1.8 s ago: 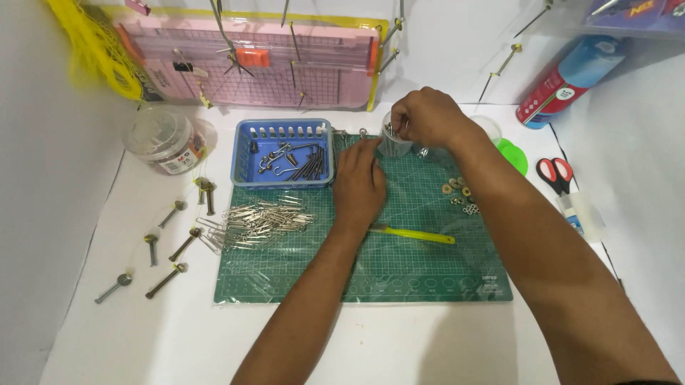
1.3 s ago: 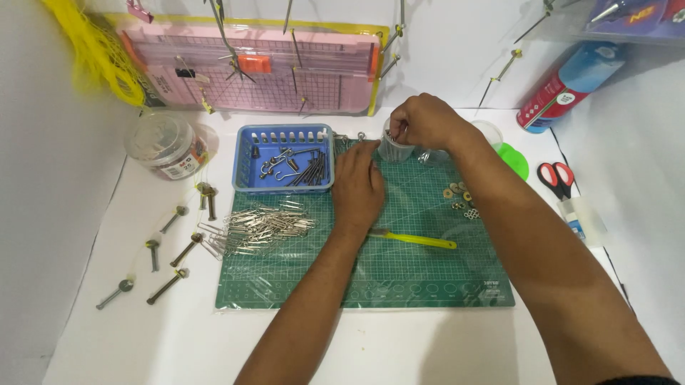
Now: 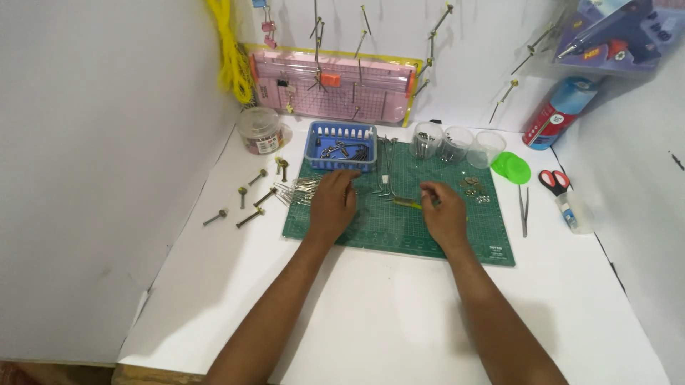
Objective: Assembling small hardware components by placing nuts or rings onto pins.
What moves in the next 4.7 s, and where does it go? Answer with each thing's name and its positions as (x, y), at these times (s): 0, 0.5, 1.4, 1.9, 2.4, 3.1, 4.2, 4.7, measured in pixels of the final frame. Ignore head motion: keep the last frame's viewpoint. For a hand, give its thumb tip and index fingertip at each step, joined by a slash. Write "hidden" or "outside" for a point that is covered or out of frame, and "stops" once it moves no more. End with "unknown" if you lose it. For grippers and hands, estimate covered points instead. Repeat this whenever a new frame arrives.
small brass bolt: hidden hidden hidden (336, 144) (369, 127) (372, 139) (390, 128) (417, 180)
small metal nut fitting: hidden hidden hidden hidden hidden hidden (350, 127) (387, 182)
left hand: (350, 187)/(356, 173) (341, 201)/(348, 184) (311, 165)/(315, 148) (305, 164)/(310, 149) (315, 148)/(318, 141) (348, 136)/(347, 136) (355, 130)/(352, 126) (388, 184)/(393, 176)
right hand: (423, 193)/(422, 185) (424, 204)/(422, 196) (369, 148)/(366, 139) (340, 147)/(336, 143) (366, 131)/(371, 125) (372, 144)/(375, 136) (392, 130)/(393, 122) (411, 181)/(415, 173)

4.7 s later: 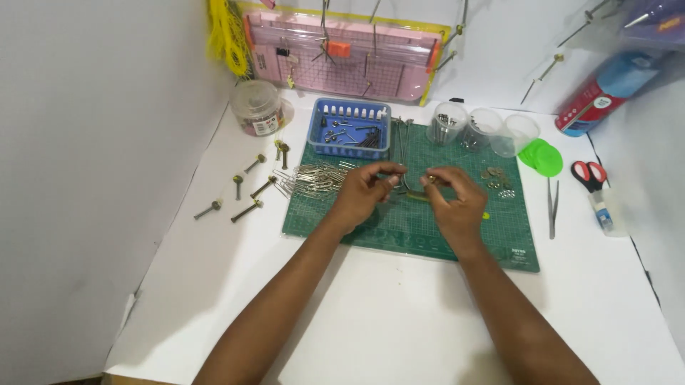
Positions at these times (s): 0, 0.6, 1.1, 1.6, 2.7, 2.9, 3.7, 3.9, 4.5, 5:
small brass bolt: (430, 179) (420, 199) (419, 199) (419, 199) (426, 194) (430, 194) stops
small metal nut fitting: (395, 179) (405, 197) (408, 200) (409, 200) (417, 194) (409, 191) (427, 193) (418, 199) (423, 190) (423, 191)
left hand: (396, 181)/(402, 171) (405, 197)/(411, 182) (407, 203)/(411, 190) (409, 203)/(414, 193) (418, 200)/(417, 178) (414, 197)/(411, 169) (425, 197)/(426, 191) (422, 209)/(423, 186) (422, 194)/(422, 185) (423, 198)/(423, 187)
right hand: (423, 180)/(428, 171) (422, 204)/(429, 190) (423, 204)/(425, 193) (422, 203)/(425, 191) (431, 202)/(431, 191) (438, 198)/(438, 188) (438, 198)/(442, 188) (441, 196)/(443, 187) (435, 198)/(438, 185) (435, 199)/(435, 186)

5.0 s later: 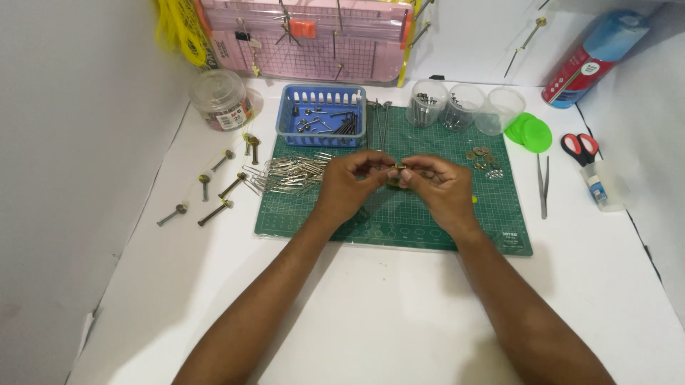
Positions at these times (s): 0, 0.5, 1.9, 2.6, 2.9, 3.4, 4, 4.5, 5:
small brass bolt: (401, 167) (404, 165) (397, 170) (398, 167) (399, 168) (399, 170) (402, 180) (403, 182) (400, 176)
left hand: (393, 174)/(392, 164) (392, 170)/(386, 150) (390, 180)/(388, 170) (390, 178)/(389, 168) (393, 177)/(391, 164) (393, 181)/(393, 167) (397, 188)/(398, 175) (398, 191)/(399, 178) (392, 184)/(391, 172)
right hand: (405, 174)/(404, 162) (410, 172)/(410, 161) (406, 171)/(409, 141) (402, 175)/(399, 166) (400, 175)/(401, 167) (408, 171)/(404, 171) (420, 164)/(426, 138) (416, 164)/(422, 139) (409, 179)/(406, 161)

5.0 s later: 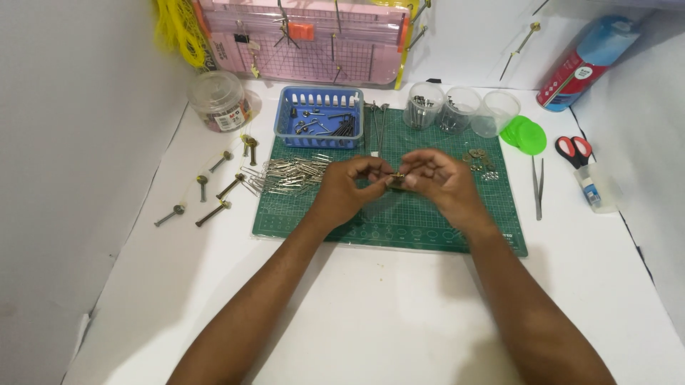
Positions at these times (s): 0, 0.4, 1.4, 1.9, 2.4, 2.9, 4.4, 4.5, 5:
left hand: (391, 184)/(390, 172) (396, 189)/(390, 160) (392, 184)/(394, 171) (387, 182)/(387, 176) (391, 187)/(389, 181) (389, 186)/(390, 181) (392, 186)/(378, 161) (390, 185)/(380, 161) (386, 176)/(369, 148)
right hand: (408, 179)/(404, 161) (406, 178)/(401, 167) (409, 168)/(408, 159) (403, 179)/(409, 151) (406, 172)/(411, 146) (412, 163)/(415, 145) (403, 174)/(403, 172) stops

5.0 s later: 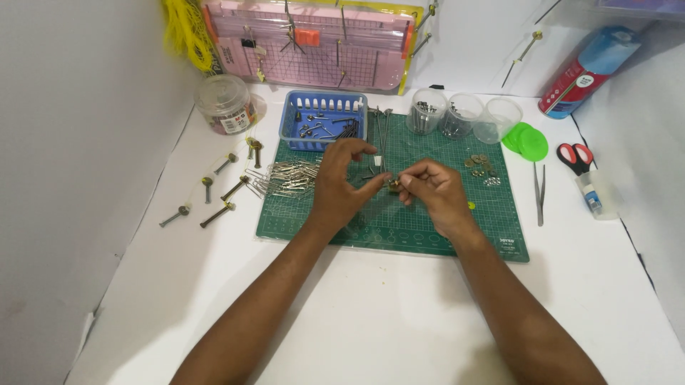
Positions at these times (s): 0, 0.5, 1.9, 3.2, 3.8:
small brass bolt: (394, 183) (396, 183) (392, 185) (387, 182) (380, 176)
left hand: (388, 179)/(372, 151) (386, 182)/(370, 151) (392, 194)/(379, 157) (386, 190)/(376, 173) (377, 185)/(375, 177)

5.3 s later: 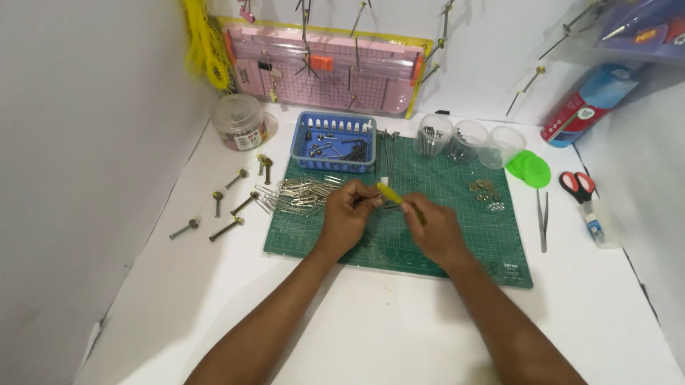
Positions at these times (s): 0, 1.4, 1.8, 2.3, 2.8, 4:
yellow-handled wire brush: (408, 206) (408, 214) (424, 200) (415, 205) (406, 217) (411, 211)
right hand: (404, 208)/(403, 202) (405, 214)/(406, 216) (421, 201)/(418, 202) (413, 207)/(411, 204) (403, 217)/(404, 213) (409, 212)/(411, 206)

